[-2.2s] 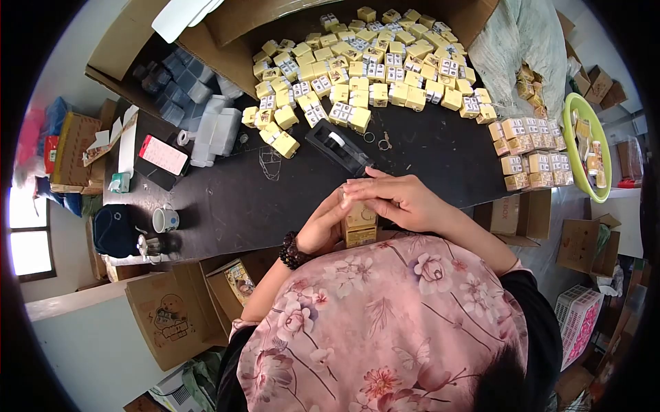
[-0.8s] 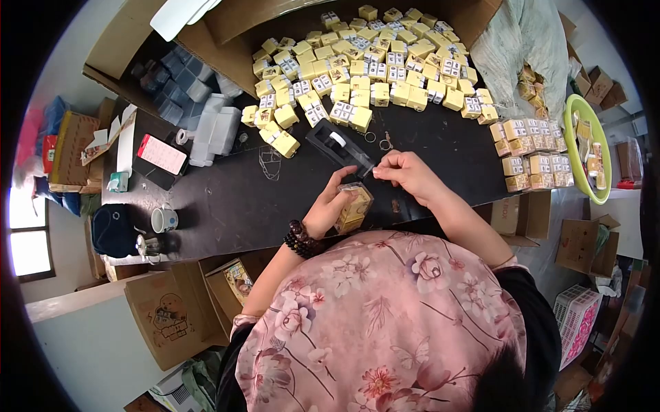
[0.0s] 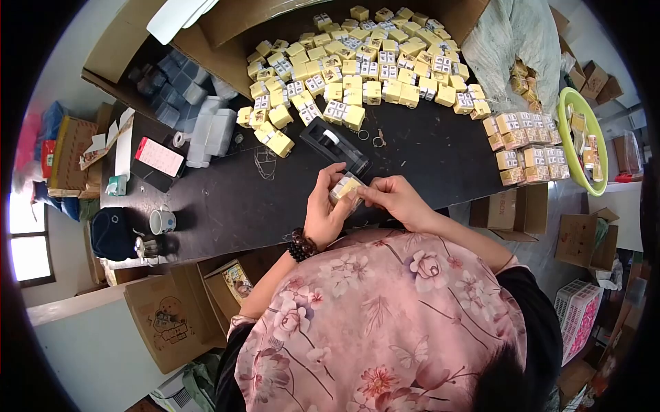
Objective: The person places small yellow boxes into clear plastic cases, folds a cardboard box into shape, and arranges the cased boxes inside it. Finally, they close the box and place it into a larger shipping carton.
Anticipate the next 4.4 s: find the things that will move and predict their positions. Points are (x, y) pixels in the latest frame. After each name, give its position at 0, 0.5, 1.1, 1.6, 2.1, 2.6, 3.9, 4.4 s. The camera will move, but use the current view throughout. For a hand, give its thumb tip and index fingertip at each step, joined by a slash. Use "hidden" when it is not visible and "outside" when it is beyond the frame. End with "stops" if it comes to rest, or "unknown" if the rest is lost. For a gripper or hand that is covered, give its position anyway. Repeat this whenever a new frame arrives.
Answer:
clear plastic case with yellow box: (346, 192) (362, 200) (528, 168) (511, 162) (514, 162) hidden hidden hidden
yellow and white cardboard display box: hidden hidden hidden outside outside outside (339, 176) (284, 220)
left hand: (352, 192)/(343, 166) (338, 185)/(349, 157) (349, 193)/(347, 186) (365, 186)/(367, 164) (160, 51)/(165, 31) (122, 174)/(122, 161) (268, 192)/(283, 178) (226, 249)/(226, 239)
right hand: (360, 192)/(367, 206) (367, 210)/(367, 174) (518, 174)/(538, 169) (522, 170)/(526, 160) (492, 164)/(493, 156) (440, 133)/(428, 112) (413, 168)/(401, 119) (289, 256)/(306, 233)

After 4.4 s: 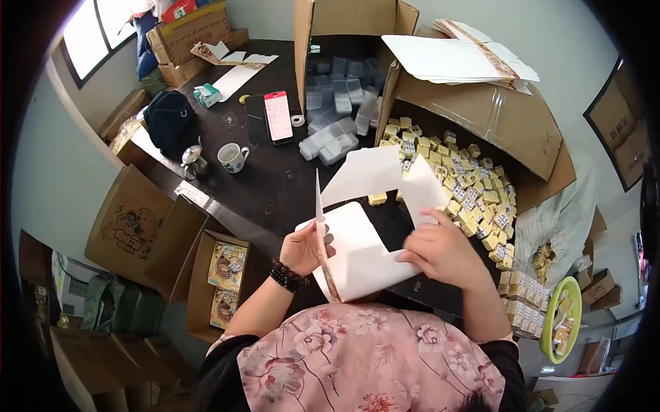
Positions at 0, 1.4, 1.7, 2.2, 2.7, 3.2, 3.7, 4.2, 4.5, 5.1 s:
yellow and white cardboard display box: (366, 242) (346, 248) (349, 253) (369, 253) (380, 261) (370, 262) (375, 256) (409, 245) (427, 265) (410, 266)
black tape dispenser: (425, 223) (425, 223) (425, 223) (425, 223) (425, 223) (425, 223) (428, 224) (431, 225) (440, 221) (439, 224)
left hand: (310, 226)/(320, 220) (327, 247)/(293, 217) (329, 247)/(304, 215) (341, 242)/(327, 203) (364, 263)/(361, 221) (345, 245)/(330, 212) (324, 270)/(342, 234) (398, 299)/(407, 291) (402, 310)/(418, 308) (378, 297)/(385, 296)
right hand: (399, 260)/(415, 254) (385, 239)/(385, 221) (372, 252)/(395, 215) (428, 220)/(419, 200) (394, 264)/(396, 221) (376, 254)/(383, 219) (411, 221)/(410, 206) (431, 241)/(447, 228) (448, 237)/(457, 221) (537, 318)/(530, 325)

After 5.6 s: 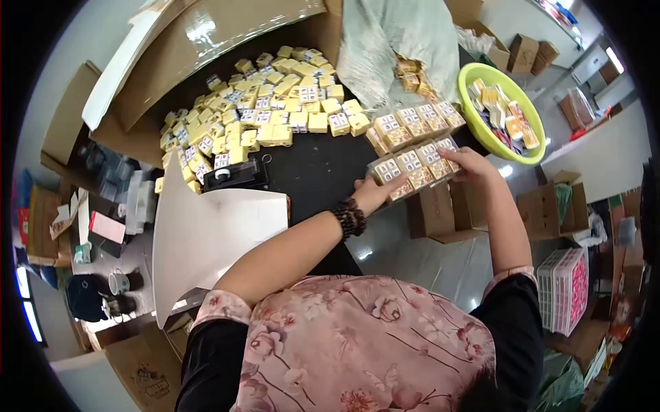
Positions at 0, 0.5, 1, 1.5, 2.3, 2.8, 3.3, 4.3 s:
yellow and white cardboard display box: (232, 232) (232, 232) (232, 232) (232, 232) (190, 242) (193, 241) (196, 245) (205, 236)
stack of cased yellow boxes: (416, 169) (352, 187) (204, 240) (212, 250) (213, 251) (226, 259) (223, 264) (207, 244)
left hand: (404, 177)/(391, 174) (338, 217)/(302, 182) (220, 272)/(174, 273) (212, 290)/(168, 275) (211, 274)/(181, 239) (237, 280)/(193, 247) (219, 286)/(192, 246) (240, 267)/(238, 253)
right hand: (440, 149)/(444, 165) (391, 176)/(389, 169) (223, 227)/(209, 191) (242, 251)/(223, 206) (238, 245)/(191, 229) (253, 247)/(202, 240) (249, 270)/(206, 244) (217, 238)/(194, 222)

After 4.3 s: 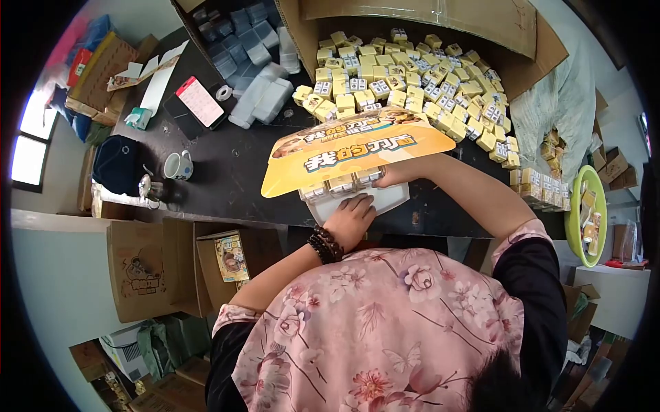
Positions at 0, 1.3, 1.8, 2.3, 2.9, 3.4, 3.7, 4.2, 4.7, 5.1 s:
yellow and white cardboard display box: (358, 177) (344, 171) (352, 175) (354, 176) (356, 178) (344, 171) (345, 169) (345, 169) (345, 169) (356, 175)
stack of cased yellow boxes: (345, 183) (343, 161) (328, 182) (324, 177) (352, 158) stops
stack of cased yellow boxes: (540, 191) (540, 191) (540, 191) (540, 191) (540, 191) (540, 191) (539, 189) (527, 188) (420, 207) (357, 187)
left hand: (366, 223)/(371, 209) (356, 234)/(368, 220) (361, 231)/(371, 216) (359, 234)/(373, 218) (358, 236)/(370, 224) (367, 237)/(374, 221) (445, 233)/(450, 216) (529, 187)/(508, 173) (394, 242)/(378, 194) (333, 221)/(299, 181)
right hand: (373, 187)/(353, 156) (338, 205)/(313, 203) (311, 191)/(310, 162) (308, 189)/(293, 158) (335, 217)/(315, 205) (381, 225)/(368, 210) (569, 189)/(572, 191) (557, 196)/(546, 200) (468, 234)/(471, 206) (392, 209)/(410, 168)

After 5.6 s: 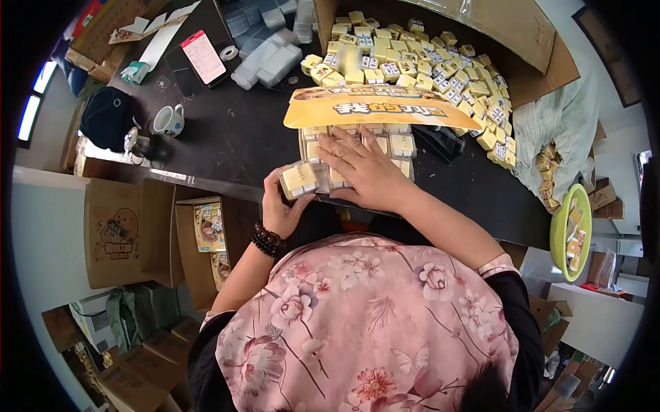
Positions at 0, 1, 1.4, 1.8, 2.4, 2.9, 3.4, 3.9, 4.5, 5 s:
yellow and white cardboard display box: (358, 146) (360, 143) (358, 139) (359, 139) (361, 140) (375, 148) (368, 142) (362, 139) (362, 137) (362, 134)
stack of cased yellow boxes: (353, 163) (360, 160) (352, 158) (355, 162) (359, 160) (379, 182) (379, 182) hidden hidden hidden
left hand: (310, 195)/(287, 168) (313, 193)/(305, 164) (334, 196)/(327, 167) (320, 193)/(314, 165) (319, 178)/(316, 154) (317, 147)/(315, 103) (331, 158)/(321, 109) (332, 191)/(329, 160) (337, 190)/(332, 166) (367, 161)/(355, 120)
right hand: (337, 195)/(323, 154) (327, 191)/(306, 165) (366, 163)/(377, 119) (376, 181)/(380, 142) (358, 190)/(347, 158) (449, 132)/(440, 102) (417, 151)/(419, 107) (406, 185)/(412, 160) (407, 181)/(411, 165) (400, 161)/(406, 135)

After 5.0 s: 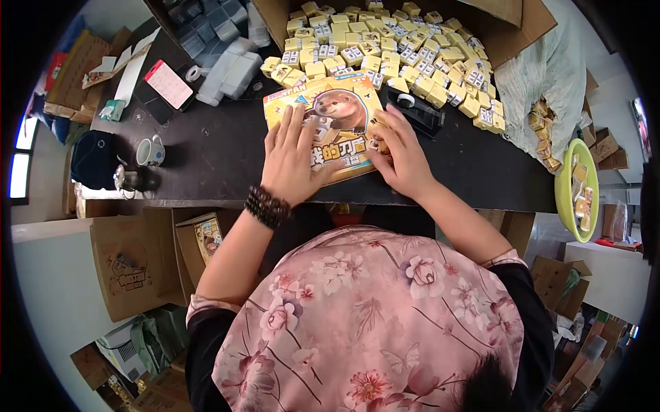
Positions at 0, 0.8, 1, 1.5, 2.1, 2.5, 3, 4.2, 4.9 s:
left hand: (335, 155)/(314, 116) (339, 147)/(327, 112) (316, 147)/(288, 117) (302, 148)/(291, 116) (426, 157)/(421, 124) (429, 156)/(424, 122) (339, 163)/(356, 133) (354, 168)/(354, 130) (350, 173)/(356, 128)
right hand: (370, 148)/(370, 120) (348, 131)/(348, 101) (371, 124)/(380, 96) (401, 117)/(406, 97) (435, 112)/(435, 114) (445, 133)/(444, 134) (378, 197)/(372, 193) (360, 184)/(351, 179) (370, 184)/(363, 174)

